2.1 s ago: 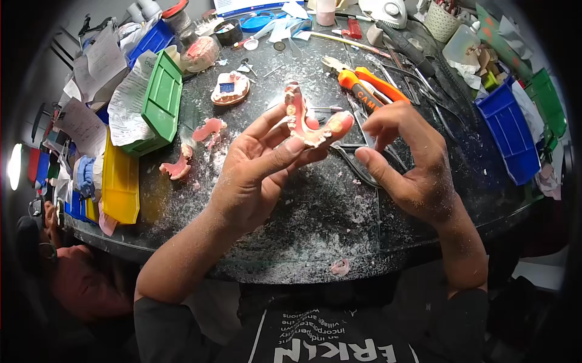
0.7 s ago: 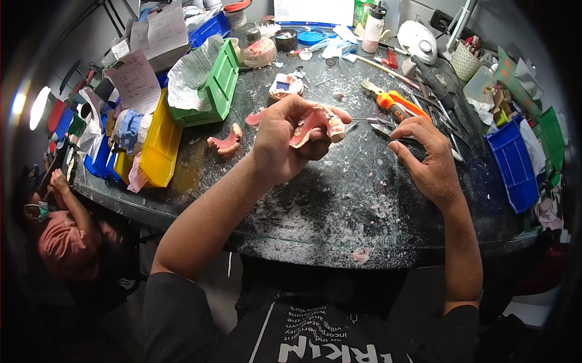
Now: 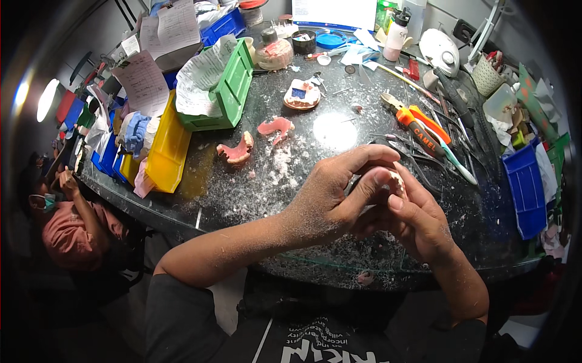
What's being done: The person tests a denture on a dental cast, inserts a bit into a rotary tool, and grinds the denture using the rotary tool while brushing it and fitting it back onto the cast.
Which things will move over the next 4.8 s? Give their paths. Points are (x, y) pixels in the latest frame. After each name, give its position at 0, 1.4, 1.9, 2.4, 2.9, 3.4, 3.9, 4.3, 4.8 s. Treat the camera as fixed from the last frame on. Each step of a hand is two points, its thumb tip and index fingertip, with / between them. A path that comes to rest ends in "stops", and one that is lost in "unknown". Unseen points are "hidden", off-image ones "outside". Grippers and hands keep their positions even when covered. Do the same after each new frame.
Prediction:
lower dental cast with pink denture: (395, 184) (430, 153) (405, 172) (405, 173) (388, 163) (395, 173) (393, 182) (394, 187) (393, 180)
upper pink plaster dental cast: (302, 96) (358, 127) (379, 168) (382, 167) (370, 154) (383, 192) (379, 201) stops
left hand: (384, 173)/(394, 158) (336, 110)/(365, 101) (381, 173)/(384, 135) (386, 181)/(386, 133) (385, 189)/(381, 138) (381, 201)/(394, 154) (376, 195)/(396, 162) (379, 192)/(400, 168) (379, 205)/(389, 161)
right hand: (398, 189)/(375, 160) (458, 173)/(427, 120) (389, 209)/(417, 140) (385, 207)/(415, 141) (378, 198)/(407, 142) (401, 204)/(419, 163) (397, 210)/(414, 169) (398, 213)/(416, 175) (397, 209)/(415, 166)

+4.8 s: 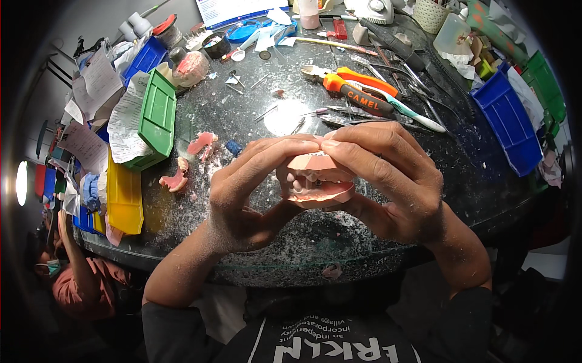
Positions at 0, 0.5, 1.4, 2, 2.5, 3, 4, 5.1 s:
lower dental cast with pink denture: (316, 167) (313, 159) (304, 150) (302, 157) (300, 166) (299, 173) (326, 158) (313, 161)
upper pink plaster dental cast: (317, 192) (310, 194) (310, 179) (308, 187) (304, 200) (302, 208) (299, 156) (292, 166)
left hand: (316, 197)/(309, 145) (308, 179)/(314, 150) (257, 130)/(306, 154) (257, 136)/(310, 158) (257, 142)/(316, 167) (264, 151)/(320, 185) (295, 167)/(298, 121) (305, 169)/(315, 140)
right hand: (329, 200)/(330, 145) (334, 181)/(325, 139) (338, 191)/(319, 134) (336, 195)/(319, 143) (332, 223)/(326, 155) (328, 233)/(324, 162) (321, 207)/(323, 113) (311, 214)/(322, 128)

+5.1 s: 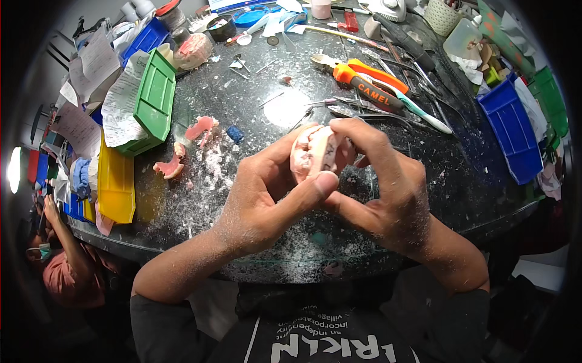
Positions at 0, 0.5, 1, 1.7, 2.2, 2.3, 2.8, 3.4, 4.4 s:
lower dental cast with pink denture: (324, 152) (318, 151) (325, 152) (321, 138) (326, 147) (329, 147) (338, 146) (338, 147) (339, 156)
upper pink plaster dental cast: (302, 156) (304, 180) (307, 183) (321, 172) (305, 144) (307, 144) (312, 139) (313, 142) (315, 150)
left hand: (318, 160)/(325, 131) (272, 136)/(329, 155) (272, 133)/(329, 152) (282, 127)/(317, 140) (298, 143)/(315, 116) (302, 150)/(312, 114) (322, 168)/(309, 100) unknown
right hand: (317, 208)/(336, 118) (325, 206)/(327, 137) (326, 201)/(330, 136) (329, 193)/(327, 127) (323, 189)/(335, 124) (327, 191)/(339, 122) (336, 194)/(348, 98) (336, 200)/(343, 99) (333, 201)/(337, 113)

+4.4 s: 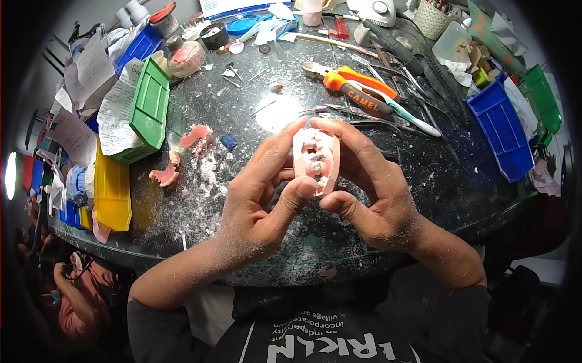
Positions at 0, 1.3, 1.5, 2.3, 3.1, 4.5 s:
lower dental cast with pink denture: (327, 162) (322, 160) (325, 159) (324, 159) (367, 125) (303, 184)
upper pink plaster dental cast: (304, 157) (301, 155) (304, 155) (301, 155) (273, 141) (286, 140)
black rotary tool handpiece: (397, 53) (397, 53) (397, 53) (397, 53) (397, 53) (408, 26)
left hand: (312, 182)/(300, 119) (313, 178)/(300, 125) (317, 177)/(305, 125) (312, 175)/(303, 126) (255, 122)/(277, 111) (310, 161)/(305, 134)
right hand: (322, 205)/(325, 120) (316, 199)/(324, 123) (318, 196)/(321, 125) (317, 198)/(322, 121) (405, 169)/(349, 87) (393, 33)/(404, 31)

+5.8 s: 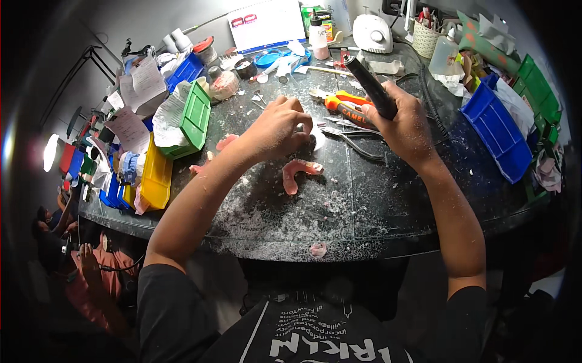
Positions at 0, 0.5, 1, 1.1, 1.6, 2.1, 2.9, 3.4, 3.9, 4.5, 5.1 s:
lower dental cast with pink denture: (297, 172) (297, 172) (297, 172) (297, 172) (297, 172) (297, 172) (308, 175) (309, 164) (306, 158) (315, 170) (314, 172)
black rotary tool handpiece: (371, 87) (396, 71) (358, 98) (359, 99) (360, 98) (382, 84) (381, 106) (397, 57) (396, 50) (356, 163) (350, 167)
thin grinding bit: hidden (373, 88) (306, 46) (311, 46) (318, 45) (352, 38) (348, 74) hidden hidden (322, 157) (319, 162)
left hand: (304, 136)/(301, 129) (354, 84)/(358, 79) (277, 34)/(287, 30) (282, 35)/(290, 31) (291, 35)/(299, 28) (381, 103)/(373, 81) (306, 166)/(318, 159) (301, 164)/(318, 148) (302, 165)/(318, 140) (315, 192)/(314, 145) (313, 194)/(310, 147)
right hand: (364, 105)/(375, 101) (364, 99)/(359, 107) (345, 122)/(359, 125) (345, 122)/(358, 125) (347, 121)/(362, 126) (353, 109)/(362, 92) (362, 102)/(367, 99) (371, 31)/(376, 37) (370, 46)/(368, 45) (324, 205)/(365, 171) (322, 208)/(365, 176)

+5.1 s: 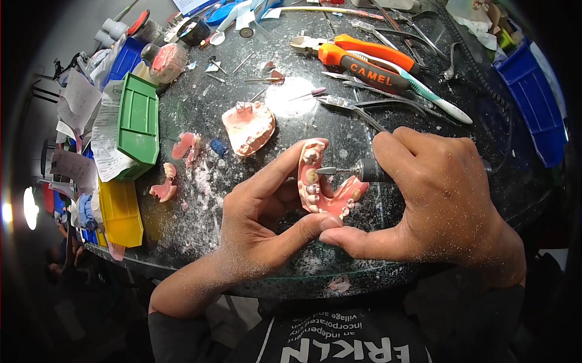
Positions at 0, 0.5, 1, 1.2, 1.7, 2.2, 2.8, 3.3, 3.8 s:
thin grinding bit: (332, 171) (332, 173) (337, 170) (337, 174) (335, 179) stops
right hand: (342, 239)/(405, 181) (343, 239)/(408, 185) (342, 242)/(410, 183) (344, 244)/(412, 186) (343, 245)/(413, 190) stops

